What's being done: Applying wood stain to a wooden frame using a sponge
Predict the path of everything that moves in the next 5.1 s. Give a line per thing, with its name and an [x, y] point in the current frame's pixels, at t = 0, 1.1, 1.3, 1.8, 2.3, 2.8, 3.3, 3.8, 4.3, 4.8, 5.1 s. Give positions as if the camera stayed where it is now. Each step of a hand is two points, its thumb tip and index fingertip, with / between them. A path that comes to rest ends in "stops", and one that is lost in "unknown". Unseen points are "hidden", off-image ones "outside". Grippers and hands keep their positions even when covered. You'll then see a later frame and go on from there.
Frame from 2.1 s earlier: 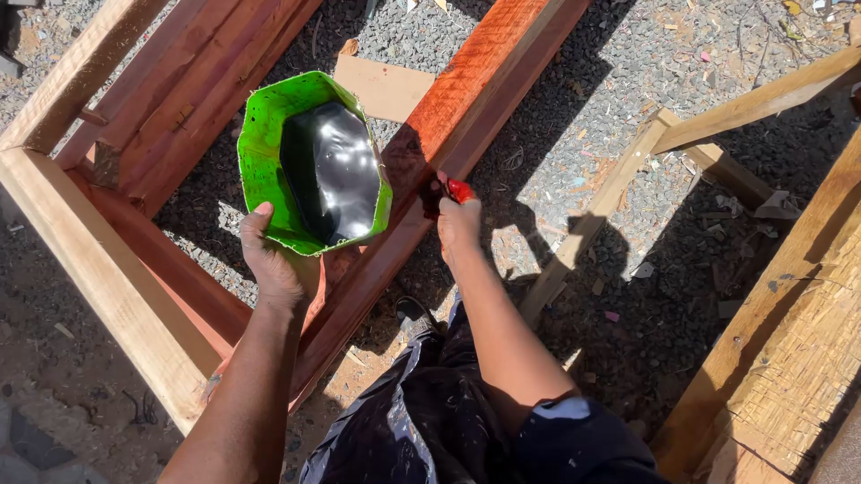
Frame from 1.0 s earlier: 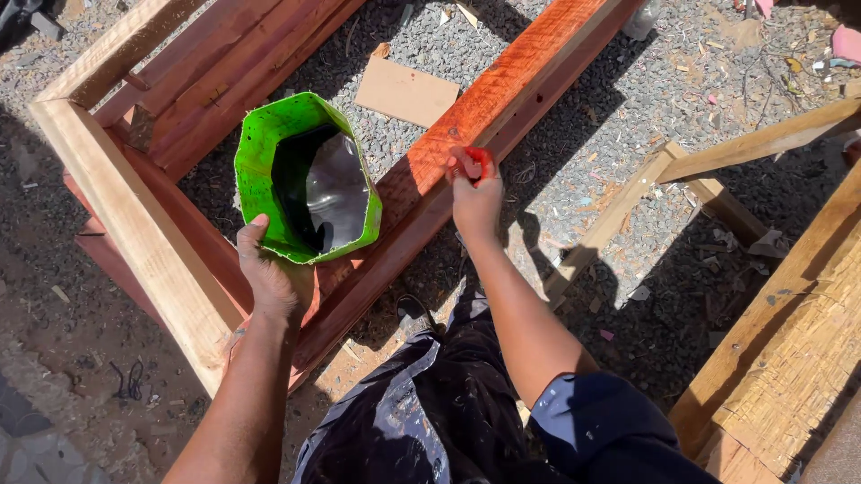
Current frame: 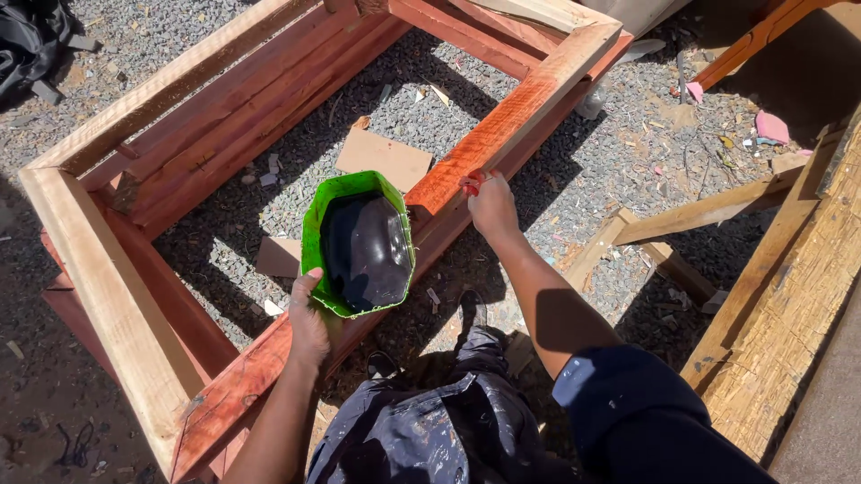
green plastic stain container: [357, 245] [474, 277] [471, 283] [484, 278] [523, 257] [542, 250] [559, 226] [560, 220] [555, 207] stops
small stain-soaked sponge: [470, 186] [456, 221] [469, 214] [511, 193] [521, 221] [533, 254] [553, 222] [533, 209] [538, 203] [551, 192] [556, 192]
left hand: [325, 272]/[327, 250] [444, 284]/[441, 262] [440, 286]/[435, 262] [461, 283]/[446, 248] [495, 265]/[473, 237] [516, 255]/[495, 225] [533, 227]/[511, 201] [535, 227]/[512, 201] [533, 213]/[506, 190] stops
right hand: [468, 190]/[471, 182] [456, 229]/[474, 224] [468, 213]/[479, 205] [515, 196]/[515, 192] [513, 257]/[501, 248] [530, 242]/[518, 232] [544, 215]/[534, 214] [541, 215]/[534, 216] [534, 203]/[521, 196] [538, 192]/[531, 194] [540, 180]/[535, 193]

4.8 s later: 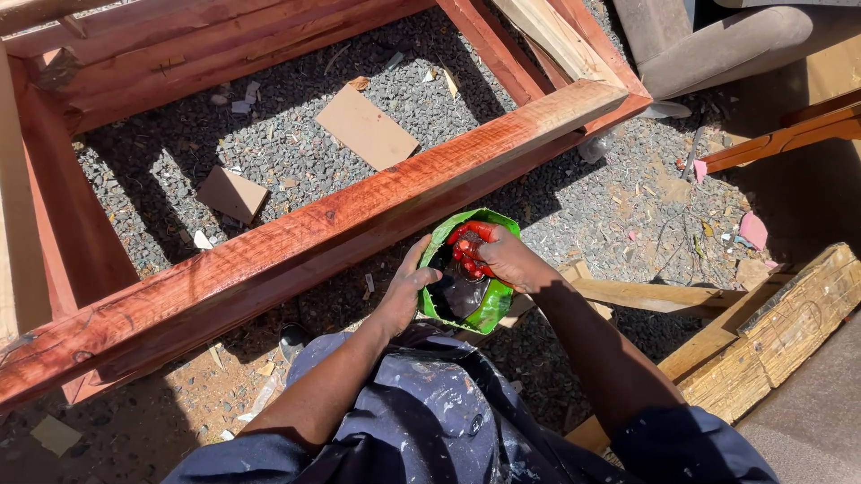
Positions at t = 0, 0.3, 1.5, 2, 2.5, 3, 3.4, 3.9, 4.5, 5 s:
green plastic stain container: [468, 272] [467, 273] [444, 281] [423, 277] [414, 271] [397, 278] [394, 290] [388, 292] [385, 289] [344, 214]
small stain-soaked sponge: [468, 249] [469, 253] [434, 257] [430, 265] [453, 206] [412, 185] [473, 149] [500, 140] [462, 167] [459, 211]
left hand: [438, 271]/[431, 232] [436, 273]/[429, 233] [413, 283]/[407, 245] [390, 282]/[388, 248] [383, 281]/[374, 242] [360, 282]/[358, 249] [358, 292]/[357, 258] [350, 296]/[350, 260] [345, 300]/[340, 252] [301, 236]/[306, 219]
right hand: [454, 245]/[450, 243] [456, 236]/[451, 245] [435, 268]/[437, 255] [435, 269]/[427, 254] [450, 208]/[455, 198] [411, 189]/[419, 195] [471, 150]/[472, 150] [499, 142]/[502, 141] [461, 175]/[465, 160] [462, 210]/[470, 203]

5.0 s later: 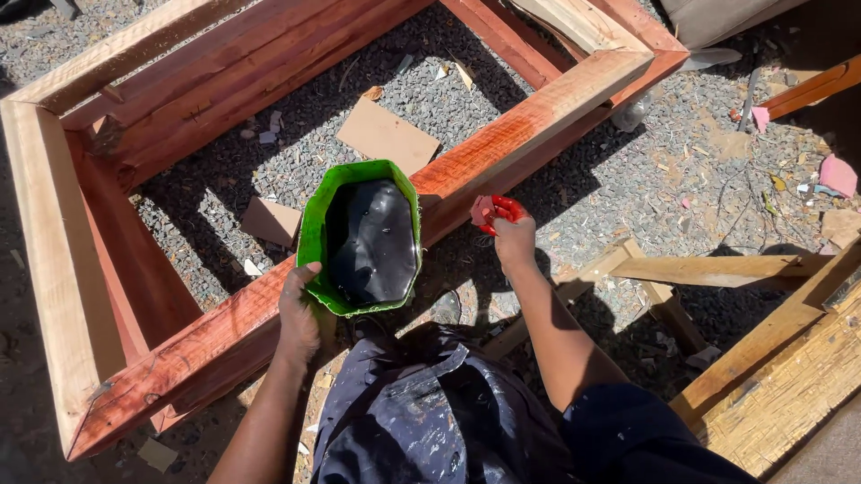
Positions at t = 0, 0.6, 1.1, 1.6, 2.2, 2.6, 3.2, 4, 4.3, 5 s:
green plastic stain container: [359, 238] [321, 177] [332, 184] [334, 186] [347, 183] [380, 157] [425, 126] [384, 179] [389, 195] [457, 194]
small stain-soaked sponge: [483, 211] [409, 246] [394, 242] [470, 187] [470, 194] [432, 222] [470, 200] [511, 125] [446, 174] [439, 191]
left hand: [321, 267]/[324, 248] [285, 201]/[291, 191] [287, 195]/[299, 184] [290, 202]/[303, 187] [302, 202]/[313, 186] [340, 171]/[346, 161] [392, 142]/[396, 133] [351, 208]/[355, 195] [361, 226]/[353, 203] [424, 210]/[402, 178]
right hand: [486, 210]/[494, 201] [404, 248]/[409, 241] [383, 234]/[392, 231] [472, 186]/[477, 183] [469, 195]/[478, 189] [428, 232]/[431, 218] [461, 188]/[472, 188] [526, 137]/[522, 124] [459, 180]/[462, 185] [442, 196]/[437, 182]

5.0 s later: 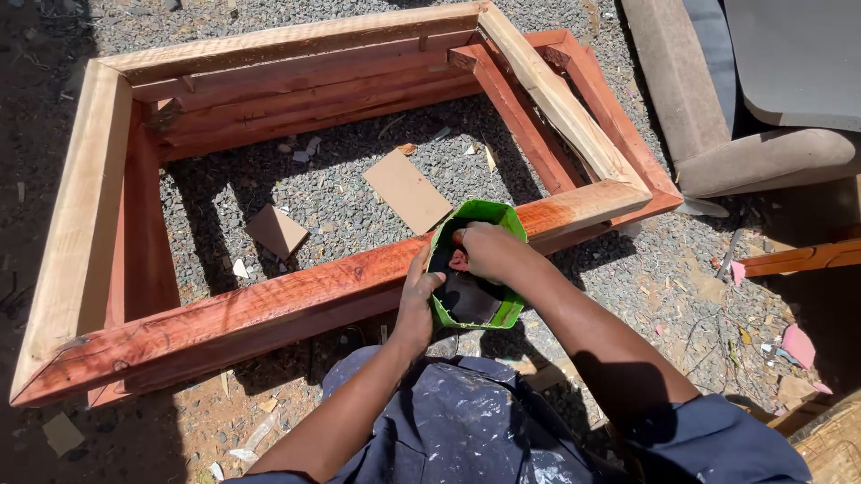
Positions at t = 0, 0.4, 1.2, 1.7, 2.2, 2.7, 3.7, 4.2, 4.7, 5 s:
green plastic stain container: [476, 265] [490, 272] [532, 290] [541, 293] [531, 268] [538, 224] [492, 186] [484, 190] [497, 190] [502, 188]
small stain-soaked sponge: [459, 257] [479, 261] [522, 271] [522, 268] [522, 243] [607, 189] [588, 202] [599, 194] [631, 198] [550, 214]
left hand: [446, 271]/[432, 237] [463, 278]/[444, 243] [505, 294]/[485, 259] [518, 291]/[500, 255] [507, 262]/[494, 232] [507, 226]/[495, 199] [467, 207]/[451, 179] [459, 209]/[444, 183] [473, 209]/[462, 186] [478, 213]/[466, 188]
right hand: [460, 262]/[458, 249] [489, 285]/[480, 273] [508, 283]/[503, 258] [515, 275]/[534, 292] [523, 250]/[533, 261] [622, 185]/[612, 174] [590, 214]/[582, 212] [597, 209]/[599, 207] [633, 199]/[631, 201] [558, 222]/[559, 219]

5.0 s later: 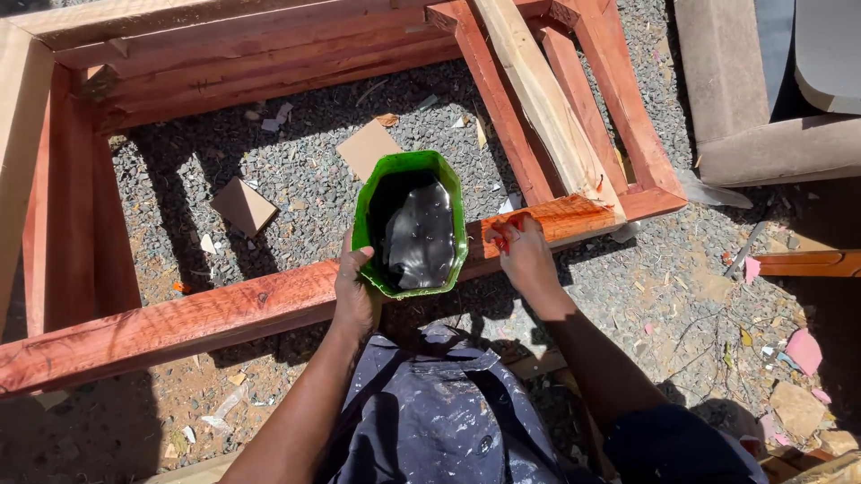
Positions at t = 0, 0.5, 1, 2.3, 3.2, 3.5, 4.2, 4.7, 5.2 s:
green plastic stain container: [410, 225] [374, 227] [371, 226] [259, 212] [195, 209] [210, 220] [267, 200] [410, 204] [500, 187]
small stain-soaked sponge: [496, 235] [441, 255] [538, 229] [472, 237] [329, 284] [469, 245] [400, 258] [618, 216] [580, 164]
left hand: [373, 258]/[368, 222] [341, 263]/[344, 238] [334, 259]/[339, 240] [216, 244]/[219, 227] [148, 241]/[163, 230] [162, 250]/[178, 235] [223, 231]/[231, 211] [371, 231]/[373, 210] [472, 213]/[473, 198]
right hand: [504, 246]/[507, 241] [440, 273]/[451, 239] [535, 232]/[540, 231] [474, 238]/[477, 245] [322, 295]/[335, 290] [469, 253]/[477, 254] [400, 271]/[403, 271] [623, 221]/[618, 221] [588, 170]/[584, 171]

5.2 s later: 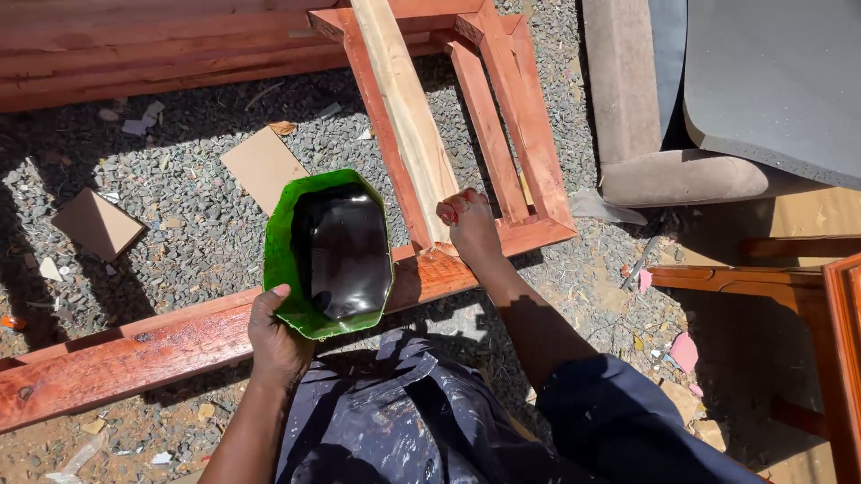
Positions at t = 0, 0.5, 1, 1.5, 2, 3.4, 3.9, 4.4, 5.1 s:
green plastic stain container: [328, 254] [333, 248] [353, 252] [354, 248] [347, 268] [337, 262] [320, 257] [322, 258] [338, 261]
small stain-soaked sponge: [447, 211] [431, 222] [452, 193] [475, 247] [452, 235] [428, 214] [427, 239] [423, 232] [462, 259]
left hand: [288, 288]/[297, 266] [296, 287]/[293, 258] [318, 283]/[310, 247] [319, 284]/[314, 256] [309, 305]/[307, 270] [303, 298]/[291, 255] [294, 295]/[272, 258] [298, 292]/[272, 254] [303, 306]/[288, 267]
right hand: [455, 217]/[450, 219] [435, 227]/[432, 226] [459, 195]/[459, 198] [483, 257]/[470, 245] [454, 237]/[453, 221] [422, 218]/[426, 214] [440, 247]/[442, 238] [437, 230]/[433, 225] [452, 260]/[461, 259]

